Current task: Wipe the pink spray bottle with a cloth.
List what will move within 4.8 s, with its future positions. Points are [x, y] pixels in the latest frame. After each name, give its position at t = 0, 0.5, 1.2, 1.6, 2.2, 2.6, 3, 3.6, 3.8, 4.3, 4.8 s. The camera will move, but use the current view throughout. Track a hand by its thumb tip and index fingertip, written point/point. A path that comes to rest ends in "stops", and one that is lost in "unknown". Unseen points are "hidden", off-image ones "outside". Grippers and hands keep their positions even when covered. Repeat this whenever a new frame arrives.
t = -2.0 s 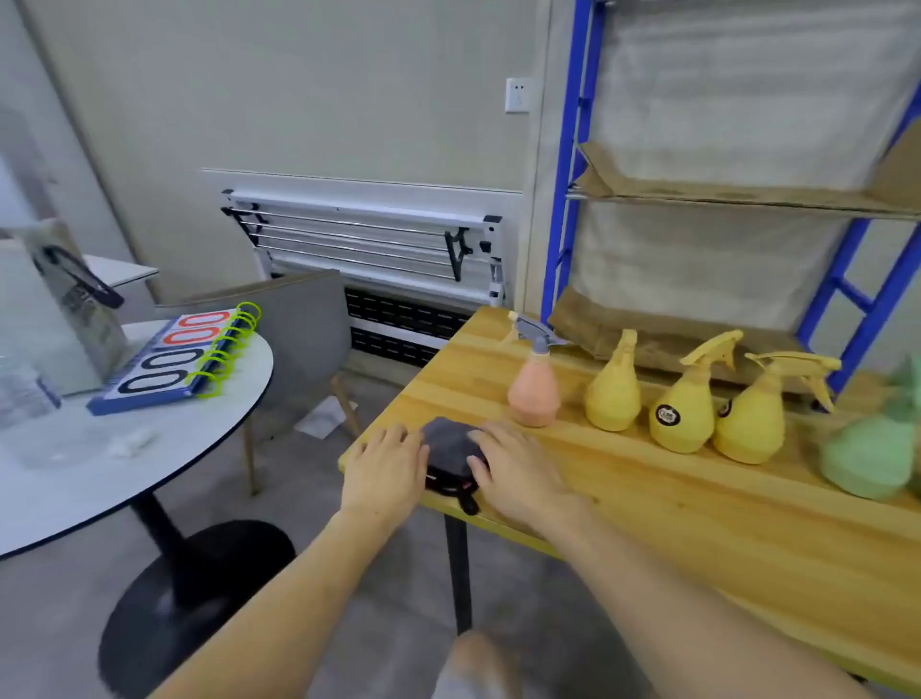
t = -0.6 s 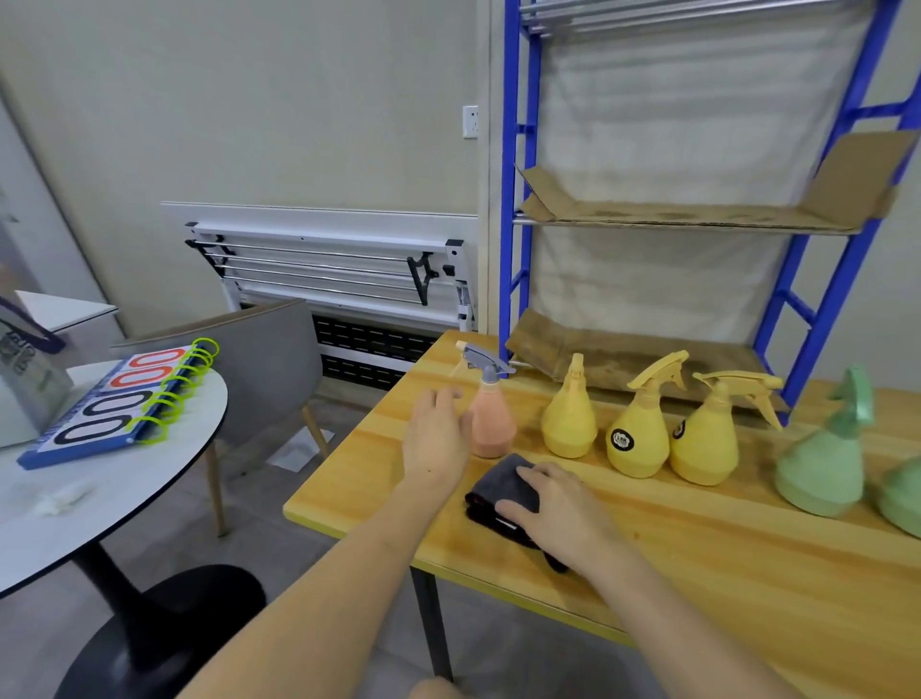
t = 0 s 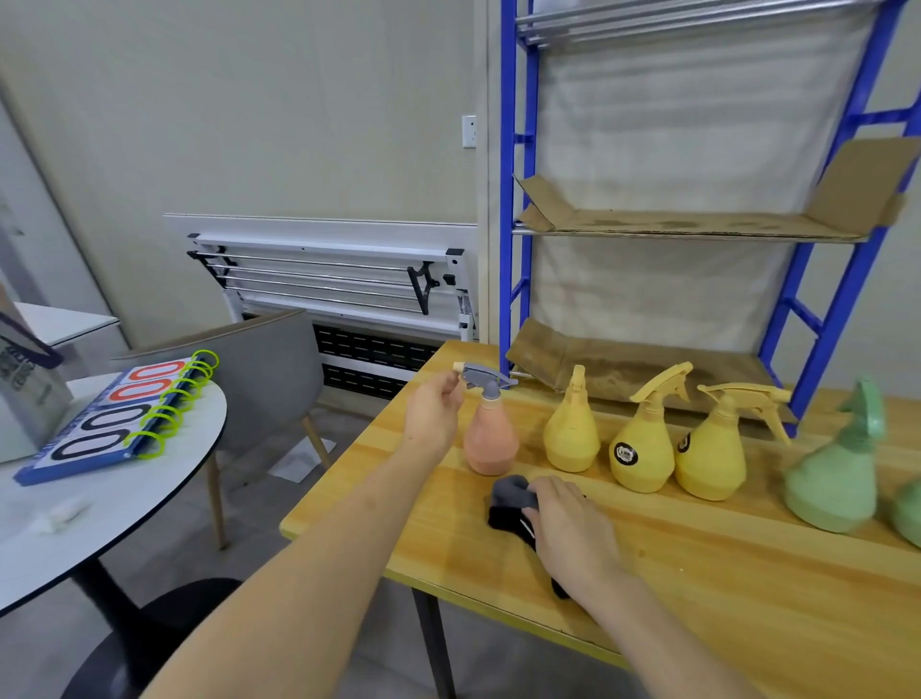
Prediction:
gray and pink cloth: [512, 509] [524, 453] [518, 457] [524, 460] [527, 472] [533, 481] [535, 478] [540, 482] [534, 472] [550, 499] [565, 506]
pink spray bottle: [491, 431] [496, 458] [507, 482] [509, 483] [510, 484] [510, 474] [515, 485] [517, 485] [514, 486] [521, 491] [528, 499]
left hand: [456, 390]/[456, 378] [467, 420]/[458, 441] [484, 435]/[507, 392] [489, 433]/[509, 392] [494, 434]/[511, 395] [502, 389]/[508, 400] [503, 393]/[516, 400] [510, 400]/[523, 402] [513, 395]/[527, 398] [515, 402]/[532, 404] [535, 408]/[543, 406]
right hand: [523, 503]/[528, 492] [541, 468]/[533, 433] [528, 475]/[520, 438] [541, 468]/[535, 435] [545, 471]/[539, 442] [548, 476]/[541, 450] [553, 463]/[545, 436] [554, 469]/[546, 444] [552, 453]/[543, 441] [564, 472]/[549, 456] [577, 476]/[562, 459]

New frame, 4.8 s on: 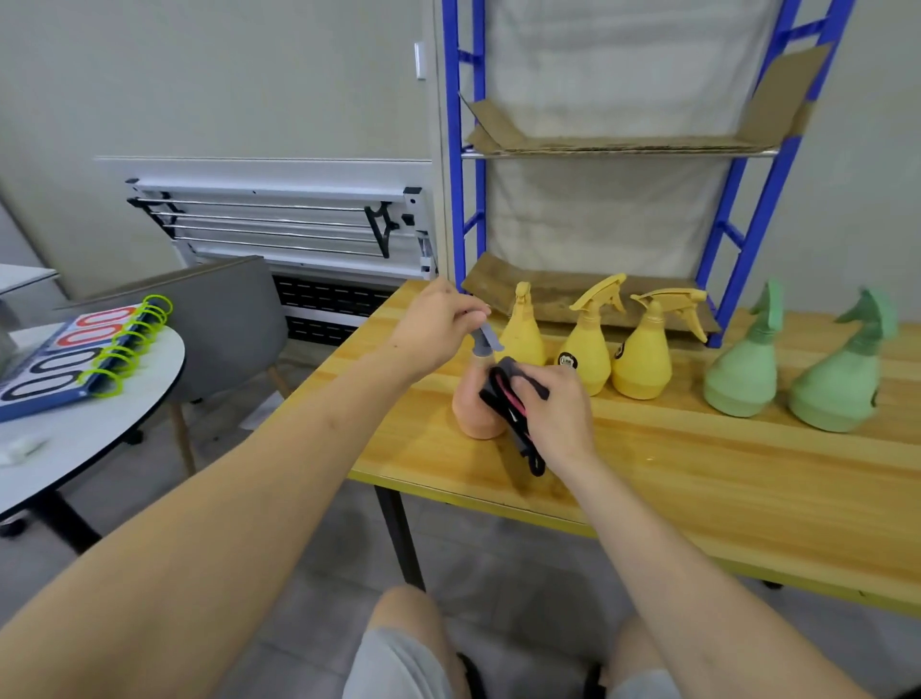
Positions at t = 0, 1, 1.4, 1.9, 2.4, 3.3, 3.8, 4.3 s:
gray and pink cloth: [508, 404] [479, 376] [490, 351] [490, 348] [499, 348] [494, 414] [492, 422] [488, 407]
left hand: [477, 313]/[486, 312] [463, 322]/[483, 307] [464, 317]/[484, 307] [465, 320]/[485, 307] [467, 315]/[487, 308] [472, 358]/[473, 350] [465, 354]/[465, 346] [470, 347]/[467, 346]
right hand: [519, 376]/[506, 363] [493, 345]/[485, 324] [507, 324]/[502, 304] [509, 324]/[503, 303] [518, 325]/[512, 305] [499, 385]/[496, 382] [497, 397]/[495, 388] [495, 389]/[493, 369]

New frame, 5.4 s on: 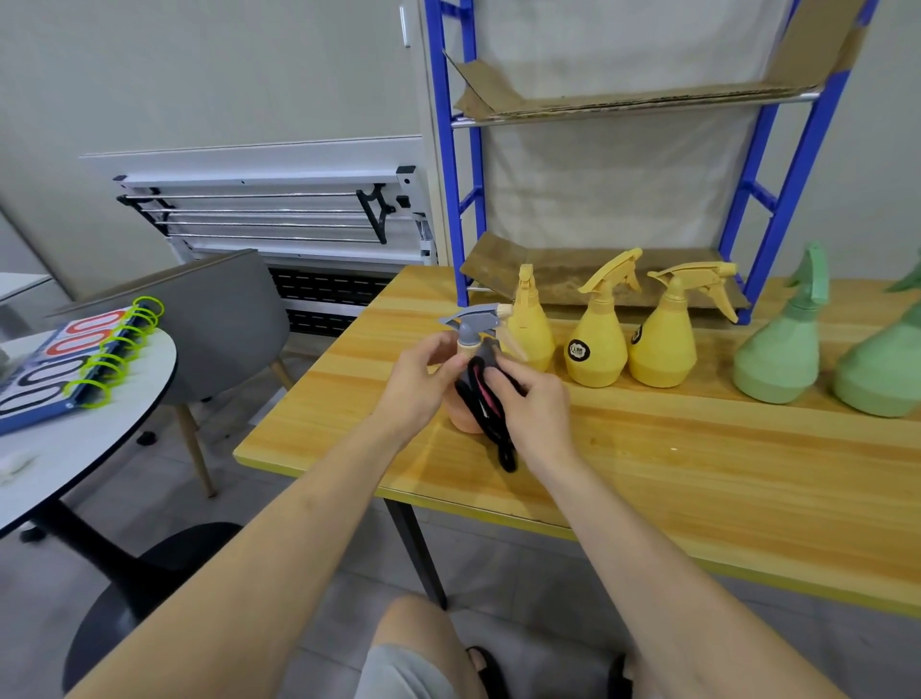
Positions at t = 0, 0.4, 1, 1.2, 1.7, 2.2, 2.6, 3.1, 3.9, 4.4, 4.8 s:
gray and pink cloth: [485, 404] [493, 416] [491, 416] [483, 407] [484, 411] [493, 415] [487, 409] [483, 401] [498, 425] [470, 422] [473, 429]
left hand: [462, 356]/[468, 345] [465, 355]/[470, 340] [451, 360]/[458, 343] [453, 365]/[461, 340] [450, 373]/[456, 352] [453, 371]/[448, 353] [450, 378]/[449, 352] [452, 381]/[452, 358] [430, 352]/[400, 317] [425, 322]/[438, 310] [431, 321]/[442, 310]
right hand: [489, 371]/[480, 351] [496, 390]/[491, 371] [487, 395]/[496, 368] [478, 371]/[478, 344] [481, 379]/[487, 350] [492, 405]/[499, 378] [484, 383]/[483, 356] [473, 367]/[467, 348] [519, 355]/[511, 346] [457, 333]/[469, 336] [469, 334]/[481, 349]

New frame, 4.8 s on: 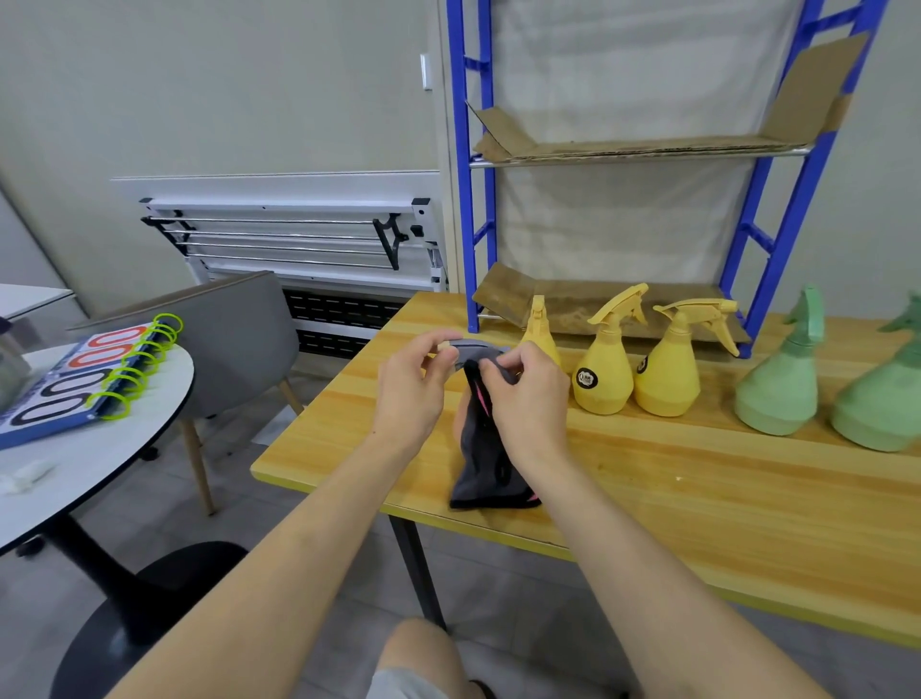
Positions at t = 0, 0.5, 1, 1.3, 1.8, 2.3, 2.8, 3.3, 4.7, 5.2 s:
gray and pink cloth: [486, 450] [493, 463] [495, 460] [488, 460] [493, 458] [492, 462] [489, 467] [489, 459] [540, 427] [561, 445]
pink spray bottle: [463, 415] [476, 408] [481, 403] [477, 398] [478, 393] [475, 402] [477, 393] [481, 388] [525, 344] [496, 368]
left hand: [450, 346]/[461, 336] [448, 345]/[459, 331] [464, 408]/[463, 387] [481, 384]/[468, 373] [476, 380]/[470, 367] [472, 384]/[467, 361] [468, 358]/[471, 359] [459, 345]/[473, 347] [507, 280]/[514, 276] [473, 309]/[485, 305]
right hand: [485, 360]/[497, 373] [511, 394]/[515, 401] [521, 396]/[515, 410] [496, 443]/[508, 391] [507, 412]/[497, 396] [507, 414]/[500, 377] [498, 438]/[519, 380] [505, 435]/[524, 380] [559, 384]/[531, 378] [593, 416]/[598, 434]

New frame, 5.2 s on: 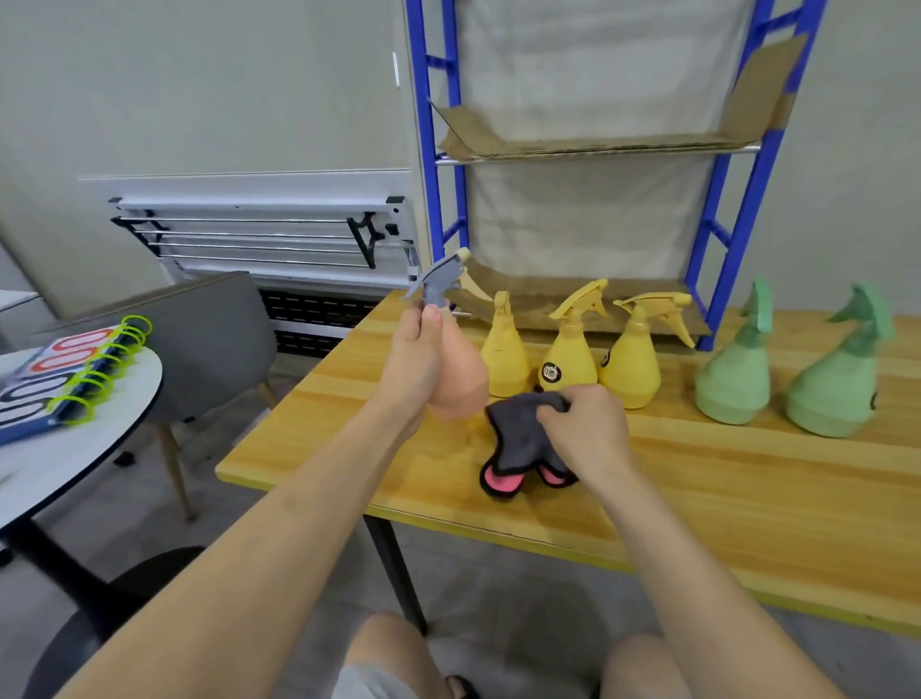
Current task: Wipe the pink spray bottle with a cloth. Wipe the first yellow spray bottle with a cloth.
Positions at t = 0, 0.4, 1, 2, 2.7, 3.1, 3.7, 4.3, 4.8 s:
gray and pink cloth: [521, 438] [503, 403] [467, 442] [505, 402] [516, 394] [512, 399] [492, 413] [498, 412] [511, 407]
pink spray bottle: [455, 363] [461, 348] [517, 298] [494, 304] [496, 297] [482, 298] [441, 320] [405, 332] [411, 333]
left hand: [431, 306]/[445, 302] [435, 293]/[454, 294] [469, 250]/[498, 259] [471, 267]/[458, 263] [460, 264]/[458, 256] [476, 288]/[476, 278] [429, 306]/[431, 298] [412, 326]/[402, 315] [417, 333]/[397, 323]
right hand: [553, 410]/[556, 427] [517, 361]/[513, 385] [505, 385]/[473, 389] [529, 359]/[540, 320] [524, 369]/[532, 322] [521, 366]/[528, 320] [498, 375]/[495, 342] [508, 369]/[500, 347] [518, 364]/[511, 343]

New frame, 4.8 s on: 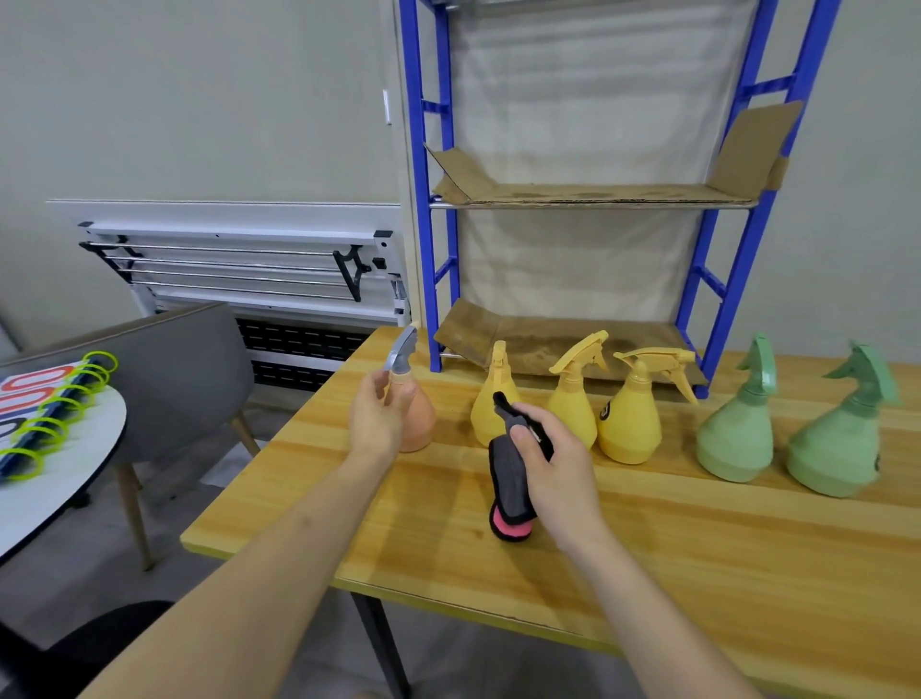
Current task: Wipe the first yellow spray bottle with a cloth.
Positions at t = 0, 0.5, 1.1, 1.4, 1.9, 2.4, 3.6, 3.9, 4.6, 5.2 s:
gray and pink cloth: [512, 473] [566, 463] [560, 467] [539, 472] [516, 427] [508, 430] [495, 442] [508, 436] [530, 497] [524, 487]
yellow spray bottle: [495, 401] [533, 420] [530, 444] [508, 508] [497, 556] [493, 566] [498, 548] [514, 551] [525, 542] [534, 534]
left hand: [409, 383]/[387, 371] [504, 348]/[482, 341] [471, 357]/[474, 350] [452, 385]/[459, 377] [457, 383]/[469, 378] [459, 386]/[472, 384] [463, 380]/[478, 380] [462, 381]/[480, 382] [466, 382]/[481, 378] [474, 380]/[492, 380]
right hand: [520, 425]/[512, 402] [573, 416]/[564, 388] [567, 418]/[562, 392] [553, 421]/[548, 396] [517, 423]/[517, 388] [509, 426]/[509, 390] [511, 468]/[492, 423] [517, 456]/[505, 408] [533, 456]/[534, 425] [534, 431]/[533, 405]

